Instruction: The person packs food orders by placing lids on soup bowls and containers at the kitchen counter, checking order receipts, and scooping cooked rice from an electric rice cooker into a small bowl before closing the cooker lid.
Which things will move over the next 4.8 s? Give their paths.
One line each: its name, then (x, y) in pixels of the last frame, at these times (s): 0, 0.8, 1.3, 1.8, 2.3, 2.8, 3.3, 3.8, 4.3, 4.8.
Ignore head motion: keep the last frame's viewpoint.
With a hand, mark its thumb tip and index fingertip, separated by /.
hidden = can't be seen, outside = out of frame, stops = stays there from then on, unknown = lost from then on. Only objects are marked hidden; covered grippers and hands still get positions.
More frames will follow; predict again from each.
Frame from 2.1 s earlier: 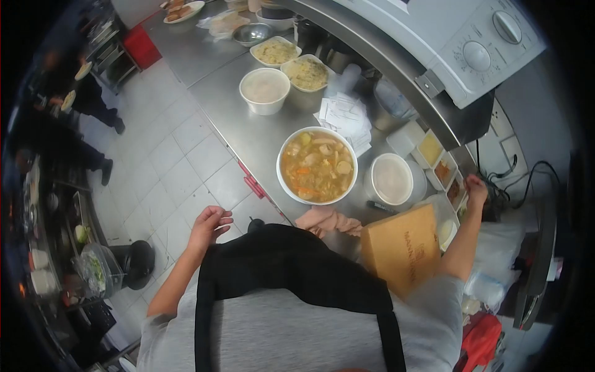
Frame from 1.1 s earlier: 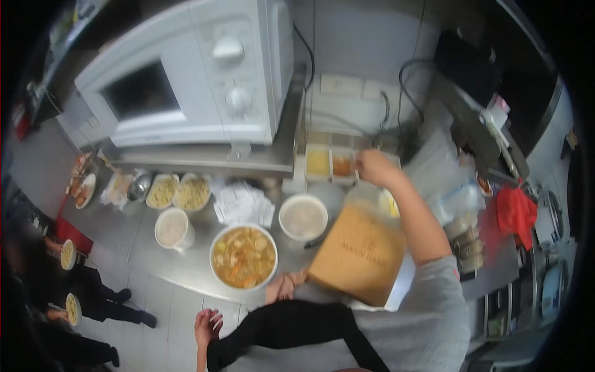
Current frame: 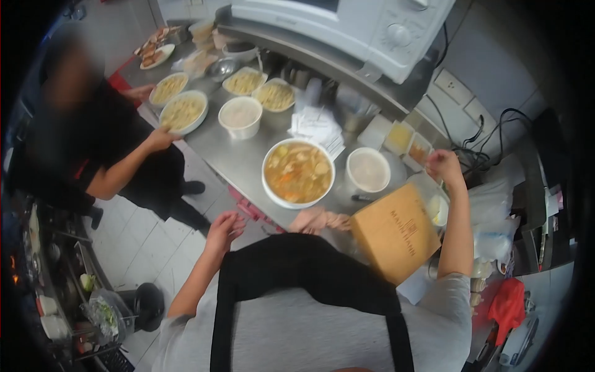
white bowl of soup on an underplate: (297, 172) (297, 172) (297, 172) (298, 173) (297, 172) (281, 178) (336, 328) outside (471, 340) (492, 300)
pinch of chopped green onions: (431, 166) (310, 160) (293, 162) (301, 178) (300, 176) (286, 184) (340, 336) outside (471, 344) (493, 302)
left hand: (233, 216)/(236, 215) (227, 190)/(232, 191) (249, 161)/(253, 155) (267, 158)/(274, 159) (266, 159)/(276, 148) (243, 168)/(254, 149) (308, 324)/(323, 298) (428, 363)/(428, 357) (481, 328)/(478, 325) (495, 295)/(491, 292)
right hand: (429, 164)/(429, 162) (312, 163)/(309, 160) (294, 172)/(292, 169) (327, 190)/(329, 186) (334, 177)/(324, 177) (331, 190)/(318, 182) (378, 346)/(372, 328) outside (477, 350)/(475, 343) (501, 300)/(497, 296)

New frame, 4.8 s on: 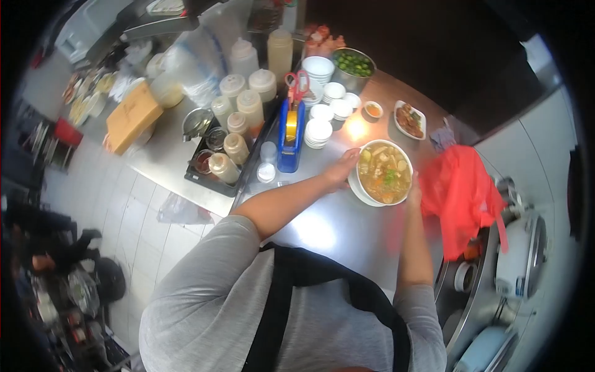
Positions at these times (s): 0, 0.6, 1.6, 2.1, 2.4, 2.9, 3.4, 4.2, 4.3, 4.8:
wooden clothespin: hidden hidden hidden (136, 184) (141, 202) (259, 193) (405, 182) hidden hidden hidden
left hand: (357, 153)/(360, 153) (250, 242)/(262, 233) (130, 176)/(137, 173) (132, 187)/(135, 187) (131, 207)/(131, 208) (211, 269)/(195, 222) (265, 274)/(262, 239) (114, 201)/(118, 193) (110, 192)/(115, 188) (121, 164)/(122, 163)
right hand: (416, 173)/(407, 168) (431, 161)/(424, 153) (146, 199)/(135, 181) (146, 197)/(137, 180) (160, 197)/(151, 182) (317, 210)/(316, 192) (413, 181)/(412, 181) (198, 165)/(195, 159) (147, 170)/(141, 166) (141, 172)/(140, 162)

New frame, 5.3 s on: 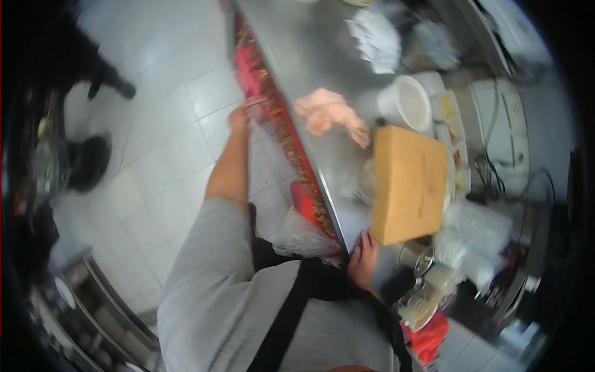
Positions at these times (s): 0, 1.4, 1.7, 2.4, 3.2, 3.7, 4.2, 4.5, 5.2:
wooden clothespin: (254, 102) (454, 307) hidden hidden hidden hidden hidden hidden hidden
left hand: (242, 105)/(245, 108) (422, 359)/(432, 348) (425, 356)/(436, 346) outside outside/(395, 364) outside outside/(271, 368) outside (471, 131)/(479, 90)
right hand: (357, 248)/(363, 233) (449, 306)/(450, 306) (448, 295)/(456, 292) (501, 371)/outside outside unknown

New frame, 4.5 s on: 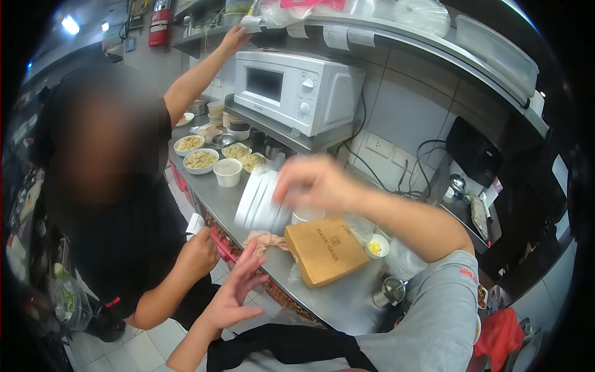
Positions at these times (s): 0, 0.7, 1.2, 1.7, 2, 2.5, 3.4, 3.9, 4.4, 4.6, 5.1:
brown Mann Hann takeout box: (326, 250) (326, 250) (326, 250) (326, 250) (326, 250) (326, 250) (326, 250) (338, 236) (325, 249) (326, 242) (326, 242)
white tub with frosted lid: (310, 214) (310, 214) (310, 214) (310, 214) (310, 214) (310, 214) (310, 214) (310, 214) (311, 213) (306, 211) (226, 202)
white paper order receipt: (263, 200) (282, 183) (280, 166) (274, 168) hidden hidden hidden hidden hidden hidden hidden
white paper order receipt: (361, 37) (335, 106) (286, 171) (282, 180) (275, 182) (275, 182) (275, 182) (275, 182) (275, 182) (275, 182) hidden
white paper order receipt: (336, 37) (336, 37) (336, 37) (336, 37) (334, 37) (373, 45) hidden hidden hidden hidden hidden
left hand: (262, 302)/(256, 266) (283, 198)/(279, 182) (277, 168)/(277, 161) (273, 174)/(273, 161) (258, 82)/(259, 69) (302, 38)/(297, 24) (297, 214)/(301, 210) (306, 230)/(308, 230) (297, 203)/(293, 205) (293, 200)/(290, 200) (213, 198)/(211, 198)
right hand: (294, 193)/(287, 188) (339, 114)/(340, 104) (310, 210)/(313, 197) (332, 130)/(335, 118) (328, 34)/(324, 27) (376, 46)/(370, 33) (371, 250)/(388, 240) (364, 249)/(372, 241) (356, 279)/(356, 279) (313, 284)/(313, 285) (239, 173)/(243, 179)

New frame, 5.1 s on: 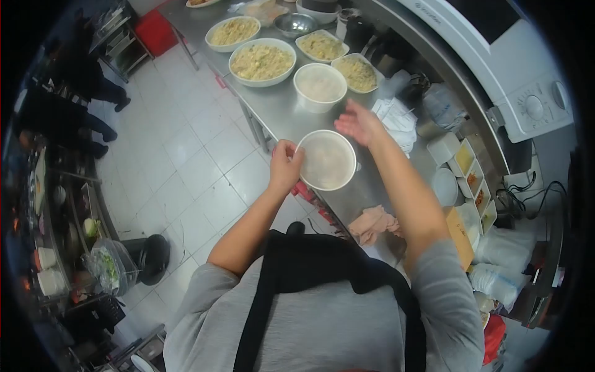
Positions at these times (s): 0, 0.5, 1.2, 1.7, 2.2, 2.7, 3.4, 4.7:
white tub with frosted lid: (326, 160) (311, 173) (406, 328) (440, 291) (456, 276) stops
white tub with clear lid: (320, 86) (342, 106) (451, 349) (420, 348) (437, 321) (437, 308) stops
left hand: (302, 151)/(296, 149) (290, 184)/(284, 165) (403, 323)/(406, 301) (435, 295)/(432, 286) (441, 291)/(436, 279) (435, 297)/(431, 284) (436, 343)/(437, 336) (466, 324)/(466, 323)
right hand: (348, 104)/(347, 110) (364, 115)/(364, 115) (450, 361)/(450, 361) (415, 359)/(414, 360) (431, 334)/(428, 336) (438, 337)/(432, 338) (472, 313)/(475, 311) (429, 362)/(436, 357)

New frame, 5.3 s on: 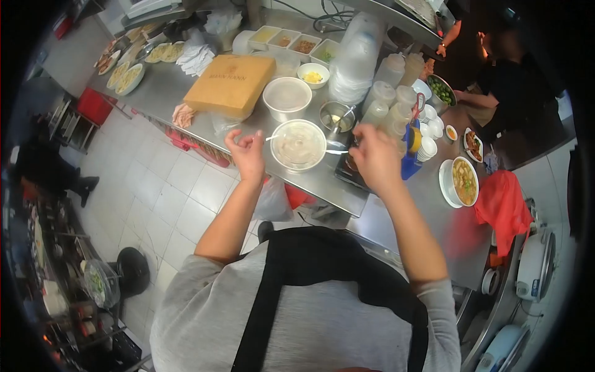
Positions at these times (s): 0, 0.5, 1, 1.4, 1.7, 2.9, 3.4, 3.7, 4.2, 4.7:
white tub with frosted lid: (287, 97) (287, 97) (287, 97) (290, 88) (305, 91) (290, 140) stops
white tub with clear lid: (298, 145) (298, 145) (265, 147) (271, 144) (283, 104) (299, 90) stops
strip of clear tape: (302, 144) (270, 148) (266, 147) (271, 144) (284, 103) (300, 88) stops
strip of clear tape: hidden hidden hidden hidden hidden hidden (409, 215) (415, 219) (295, 137) (282, 129)
left hand: (262, 134)/(243, 131) (240, 139)/(226, 129) (240, 135)/(248, 132) (245, 145)/(253, 147) (255, 119)/(261, 124) (414, 167)/(414, 174) (413, 172)/(409, 173) (432, 175)/(429, 174) (267, 113)/(257, 104) (262, 126)/(255, 114)
right hand: (358, 152)/(361, 135) (300, 148)/(303, 134) (296, 126)/(297, 133) (303, 96)/(306, 99) (322, 111)/(323, 116) (427, 161)/(437, 157) (418, 248)/(429, 239) (420, 247)/(431, 239) (336, 156)/(340, 142) (308, 145)/(314, 133)

